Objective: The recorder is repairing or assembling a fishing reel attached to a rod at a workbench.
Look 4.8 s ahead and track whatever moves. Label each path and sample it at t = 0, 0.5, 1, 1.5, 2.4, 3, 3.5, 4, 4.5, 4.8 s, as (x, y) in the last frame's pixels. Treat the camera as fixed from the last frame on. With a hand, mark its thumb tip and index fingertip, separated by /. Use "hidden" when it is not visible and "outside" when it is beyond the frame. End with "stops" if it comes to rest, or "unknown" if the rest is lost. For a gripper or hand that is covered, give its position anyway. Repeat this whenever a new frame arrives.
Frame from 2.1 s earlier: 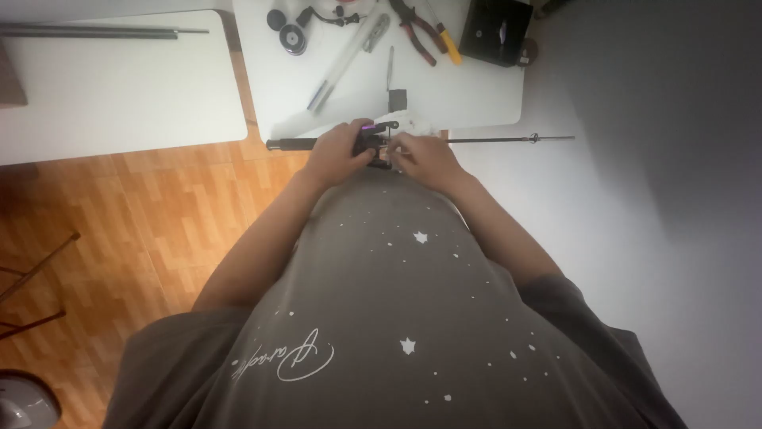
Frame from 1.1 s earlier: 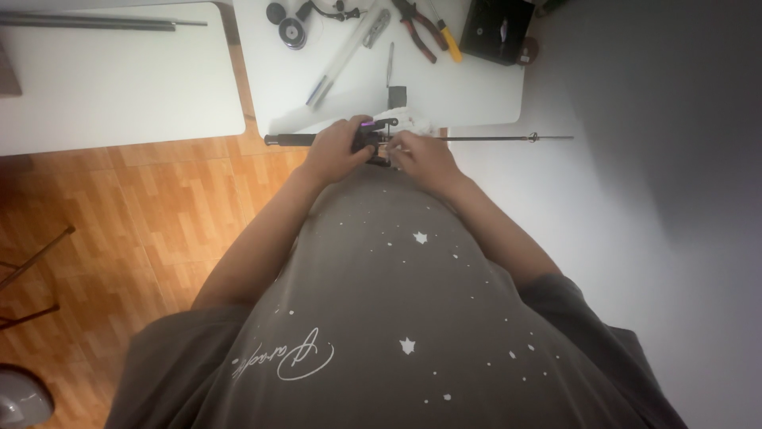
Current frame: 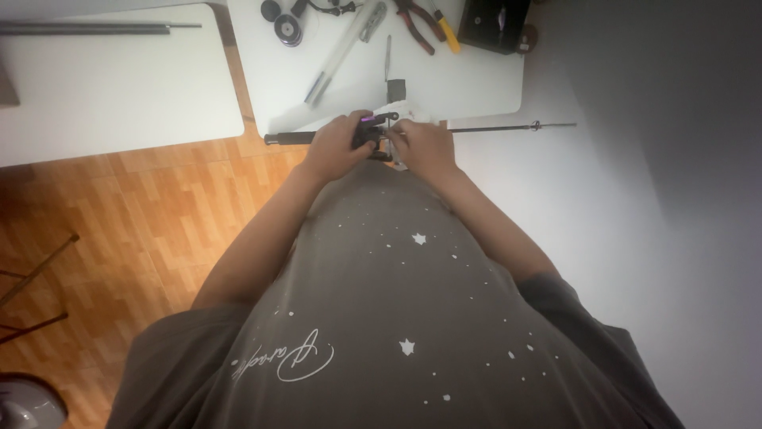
fishing rod with black and purple reel: (371, 135) (367, 133) (366, 132) (366, 133) (372, 127) (383, 124) (392, 124) (401, 125) stops
small thin pale tool: (387, 131) (389, 131) (387, 133) (392, 132) (404, 126) (413, 122) (411, 118) (422, 122) (413, 121) (411, 123)
left hand: (371, 144)/(367, 113) (368, 144)/(366, 106) (369, 145)/(364, 99) (369, 151)/(366, 113) (373, 149)/(368, 134) (385, 149)/(380, 98) (397, 146)/(396, 101) (403, 147)/(401, 102) stops
right hand: (390, 133)/(397, 138) (391, 137)/(394, 137) (395, 138)/(393, 140) (396, 140)/(397, 138) (422, 129)/(420, 140) (412, 125)/(418, 121) (410, 119)/(413, 115) (415, 118)/(418, 115) (418, 122)/(417, 120) (418, 125)/(419, 124)

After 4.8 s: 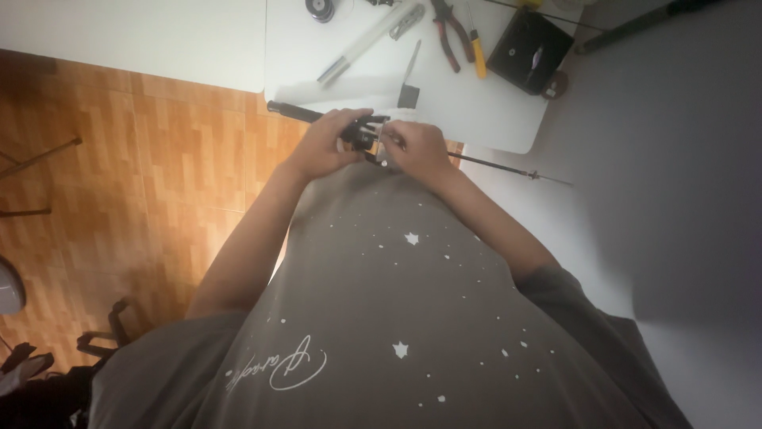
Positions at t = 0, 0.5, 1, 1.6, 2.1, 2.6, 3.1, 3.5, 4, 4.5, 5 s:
small thin pale tool: (377, 133) (380, 131) (381, 129) (379, 132) (377, 140) (383, 145) (383, 146) (384, 145) (384, 146) (386, 148) (382, 140)
left hand: (364, 158)/(370, 111) (365, 160)/(370, 113) (362, 158)/(370, 112) (364, 159)/(370, 112) (362, 158)/(369, 112) (361, 155)/(360, 109) (347, 134)/(358, 115) (348, 129)/(358, 116) (347, 130)/(357, 116) (347, 130)/(356, 116) (347, 143)/(357, 107)
right hand: (383, 137)/(385, 136) (386, 133)/(388, 129) (386, 129)/(389, 126) (385, 135)/(385, 131) (381, 142)/(379, 139) (378, 147)/(381, 145) (379, 150)/(381, 146) (383, 151)/(382, 148) (385, 153)/(385, 149) (384, 157)/(385, 153) (395, 157)/(388, 150)

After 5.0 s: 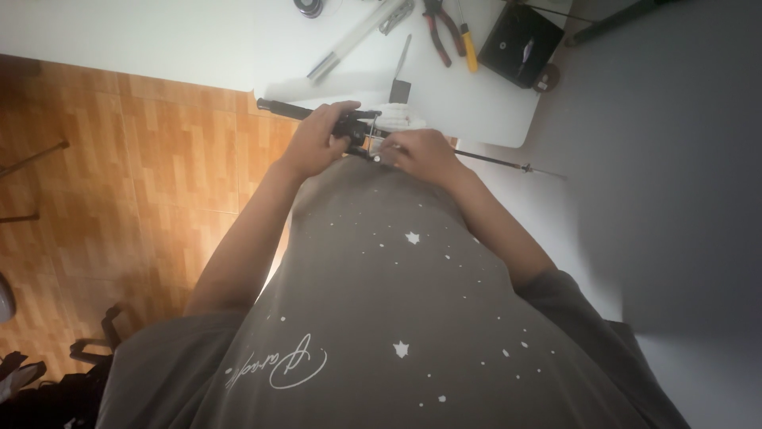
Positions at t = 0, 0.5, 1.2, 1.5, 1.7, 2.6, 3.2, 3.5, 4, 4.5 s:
right hand: (392, 155)/(385, 148) (387, 149)/(387, 146) (397, 150)/(392, 145) (395, 146)/(392, 146) (397, 143)/(392, 145) (404, 143)/(400, 143) (401, 145)/(398, 145) (400, 146)/(398, 148) (397, 152)/(391, 148) (383, 156)/(379, 151)

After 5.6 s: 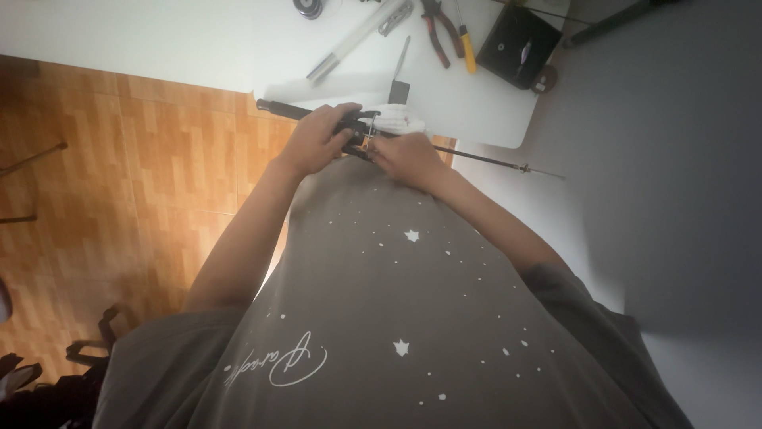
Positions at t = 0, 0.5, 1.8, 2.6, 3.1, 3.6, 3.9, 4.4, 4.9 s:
right hand: (373, 156)/(379, 151) (371, 151)/(373, 147) (393, 128)/(397, 128) (379, 128)/(386, 127) (377, 124)/(383, 124) (378, 125)/(382, 124) (379, 125)/(385, 124) (379, 128)/(386, 130) (376, 127)/(382, 124)

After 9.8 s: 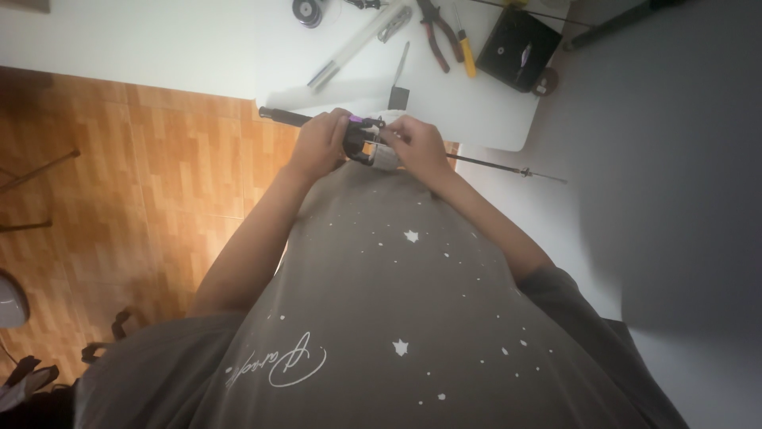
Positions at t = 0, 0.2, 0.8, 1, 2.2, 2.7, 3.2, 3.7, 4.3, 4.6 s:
fishing rod with black and purple reel: (358, 135) (358, 135) (360, 133) (361, 134) (363, 136) (359, 129) (348, 126) (326, 118) (332, 114) (332, 115)
small thin pale tool: (374, 131) (374, 131) (370, 128) (371, 127) (373, 127) (365, 125) (367, 120) (343, 124) (350, 125) (349, 127)
left hand: (347, 127)/(349, 121) (342, 118)/(346, 120) (348, 143)/(357, 117) (350, 142)/(357, 116) (351, 135)/(360, 117) (346, 111)/(355, 101) (334, 120)/(335, 106) (322, 135)/(327, 93) (317, 121)/(325, 92) (318, 124)/(324, 93)
right hand: (383, 132)/(388, 134) (379, 136)/(386, 136) (375, 132)/(378, 133) (376, 131)/(381, 131) (377, 133)/(380, 128) (372, 131)/(377, 127) (369, 124)/(374, 123) (353, 128)/(357, 130) (347, 131)/(351, 128) (349, 131)/(350, 129)

